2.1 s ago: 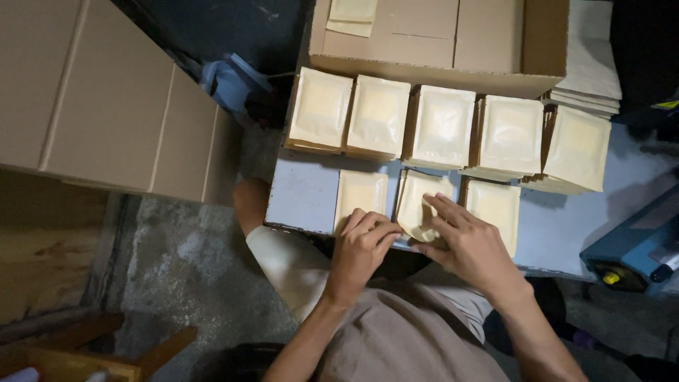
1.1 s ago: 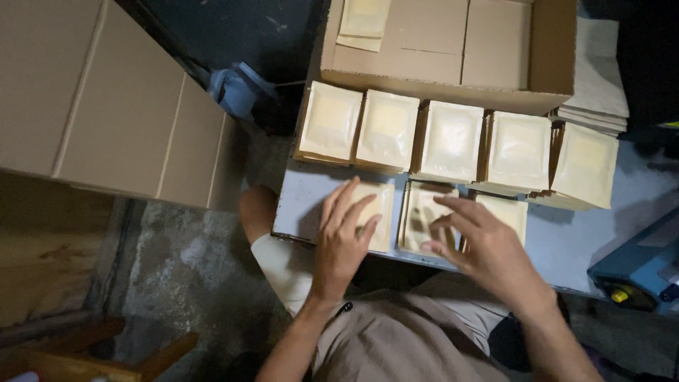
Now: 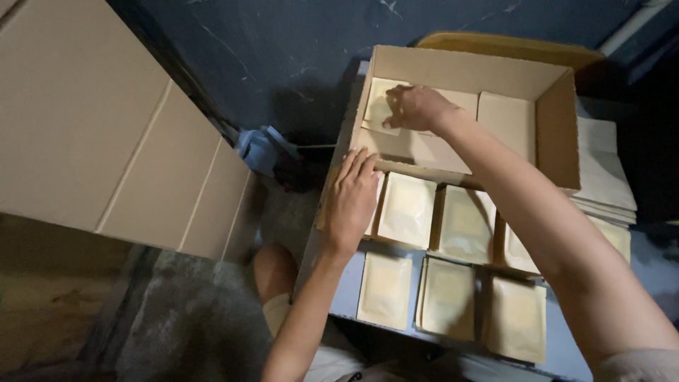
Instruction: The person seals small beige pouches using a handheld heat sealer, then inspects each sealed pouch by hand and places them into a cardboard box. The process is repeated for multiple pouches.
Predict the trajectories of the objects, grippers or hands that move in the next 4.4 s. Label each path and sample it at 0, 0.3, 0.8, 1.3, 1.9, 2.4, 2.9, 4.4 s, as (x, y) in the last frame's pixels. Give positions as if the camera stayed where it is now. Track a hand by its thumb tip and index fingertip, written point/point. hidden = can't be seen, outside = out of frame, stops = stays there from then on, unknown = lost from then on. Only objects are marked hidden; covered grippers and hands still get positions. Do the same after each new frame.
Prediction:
small beige pouch: (384, 103) (383, 105) (407, 101) (476, 151) (541, 181) (568, 171) (579, 192) outside
left hand: (381, 173)/(376, 156) (382, 174)/(376, 156) (389, 171)/(384, 145) (448, 160)/(439, 160) (517, 172)/(504, 158) (545, 164)/(529, 159) (563, 187)/(548, 179) outside/(675, 279)
right hand: (385, 123)/(389, 104) (389, 128)/(388, 113) (442, 79)/(435, 82) (515, 161)/(526, 131) (587, 170)/(570, 191) (572, 197)/(604, 168) (624, 185)/(613, 191) outside

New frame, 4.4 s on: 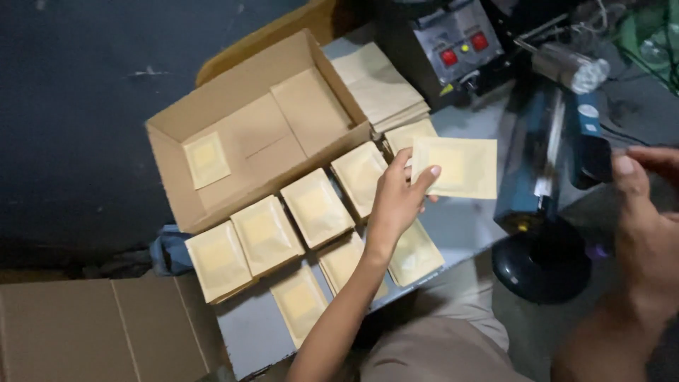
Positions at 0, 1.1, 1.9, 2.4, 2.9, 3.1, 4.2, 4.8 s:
small beige pouch: (454, 168) (523, 145) (527, 141) (526, 141) (515, 142) (512, 143) (504, 146) (512, 139)
teal heat sealer lever with black handle: (587, 133) (579, 137) (580, 139) (574, 142) (563, 143) (562, 146) (555, 149) (561, 144)
left hand: (438, 167)/(430, 160) (510, 141)/(501, 129) (516, 138)/(495, 114) (511, 152)/(493, 115) (492, 158)/(485, 124) (490, 161)/(487, 128) (482, 174)/(491, 145) (488, 165)/(495, 139)
right hand: (622, 159)/(629, 156) (580, 179)/(586, 173) (574, 190)/(578, 185) (572, 194)/(576, 193) (565, 191)/(568, 194) (564, 194)/(569, 197) (555, 195)/(564, 196) (565, 192)/(570, 196)

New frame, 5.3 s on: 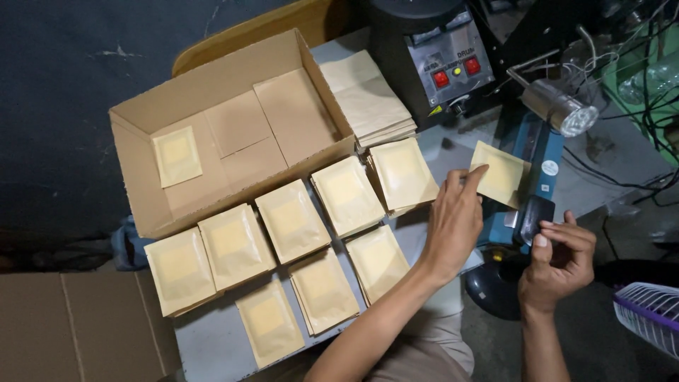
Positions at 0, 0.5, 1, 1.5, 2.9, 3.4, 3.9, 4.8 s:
small beige pouch: (499, 174) (505, 172) (504, 173) (506, 173) (500, 193) (505, 177) (501, 174) (499, 174)
teal heat sealer lever with black handle: (544, 184) (547, 182) (546, 183) (548, 182) (566, 169) (551, 180) (549, 183) (544, 185)
left hand: (470, 200)/(485, 165) (475, 192)/(493, 160) (473, 195)/(498, 164) (470, 194)/(498, 167) (484, 174)/(478, 156) (492, 162)/(484, 139) (489, 158)/(477, 130) (479, 182)/(482, 154)
right hand: (544, 233)/(546, 235) (545, 234)/(549, 236) (545, 234)/(549, 234) (548, 234)/(553, 233) (586, 208)/(600, 209) (553, 229)/(564, 228) (545, 235)/(551, 236) (539, 237)/(544, 238)

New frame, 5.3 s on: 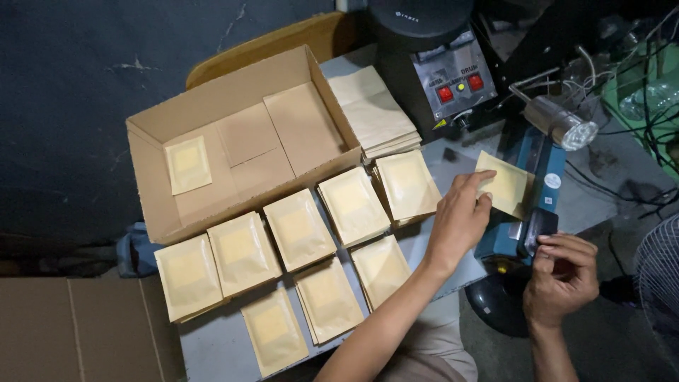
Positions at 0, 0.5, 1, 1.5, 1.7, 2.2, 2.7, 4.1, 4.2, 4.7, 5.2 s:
small beige pouch: (504, 185) (504, 183) (504, 183) (504, 183) (504, 182) (506, 182) (506, 184) (498, 193) (492, 195) (421, 205) (345, 215)
teal heat sealer lever with black handle: (547, 196) (547, 195) (548, 196) (549, 195) (549, 194) (551, 195) (552, 196) (544, 204) (545, 204) (558, 199) (554, 214)
left hand: (484, 196)/(495, 172) (484, 196)/(493, 170) (485, 194)/(490, 169) (482, 195)/(487, 169) (481, 195)/(489, 172) (489, 201)/(492, 175) (493, 212)/(501, 183) (484, 204)/(489, 182) (476, 205)/(483, 185) (403, 229)/(367, 186) (330, 249)/(301, 211)
right hand: (543, 246)/(548, 251) (545, 241)/(548, 250) (547, 243)/(550, 251) (546, 245)/(550, 251) (546, 245)/(550, 251) (548, 246)/(550, 252) (548, 246)/(552, 253) (546, 250)/(550, 257) (551, 253)/(549, 255) (585, 239)/(592, 236) (374, 202)/(380, 180)

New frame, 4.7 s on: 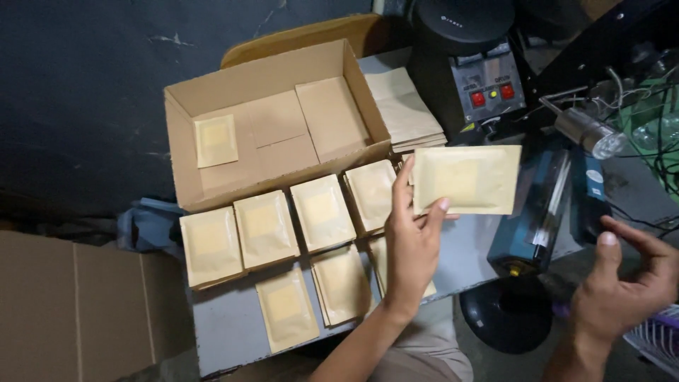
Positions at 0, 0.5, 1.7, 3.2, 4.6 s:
small beige pouch: (466, 180) (391, 185) (292, 142) (306, 155) (294, 134)
left hand: (445, 202)/(414, 159) (377, 212)/(349, 177) (275, 130)/(276, 130) (313, 136)/(286, 137) (276, 119)/(270, 117)
right hand: (611, 231)/(619, 227) (419, 176)/(425, 158) (324, 149)/(317, 120) (329, 125)/(333, 141) (316, 95)/(321, 94)

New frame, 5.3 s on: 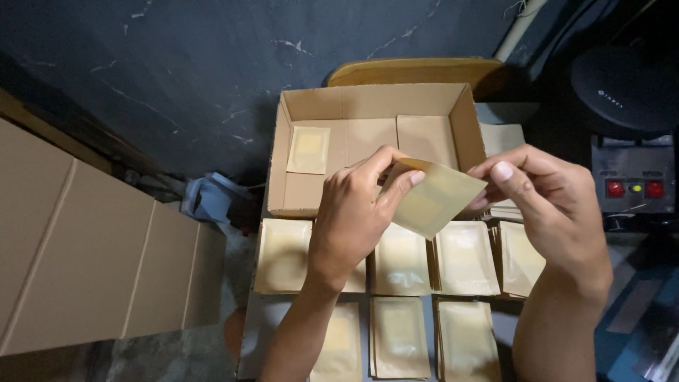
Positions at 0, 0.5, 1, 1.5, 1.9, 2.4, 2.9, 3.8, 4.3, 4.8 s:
small beige pouch: (433, 197) (420, 196) (433, 206) (423, 218) (440, 192) (438, 209) (449, 222) (448, 203) (432, 215) (449, 215)
left hand: (419, 176)/(408, 174) (413, 167)/(398, 158) (415, 165)/(409, 180) (432, 164)/(446, 145) (439, 182)/(437, 178) (443, 196)/(423, 197) (462, 213)/(443, 204) (421, 174)/(419, 179) (440, 196)/(420, 167) (441, 190)/(435, 187)
right hand: (497, 168)/(475, 174) (467, 195)/(463, 187) (471, 183)/(453, 185) (455, 187)/(464, 181) (484, 173)/(474, 172) (479, 201)/(480, 191) (471, 180)/(475, 191) (477, 163)/(482, 181) (445, 202)/(449, 207) (450, 175)/(462, 184)

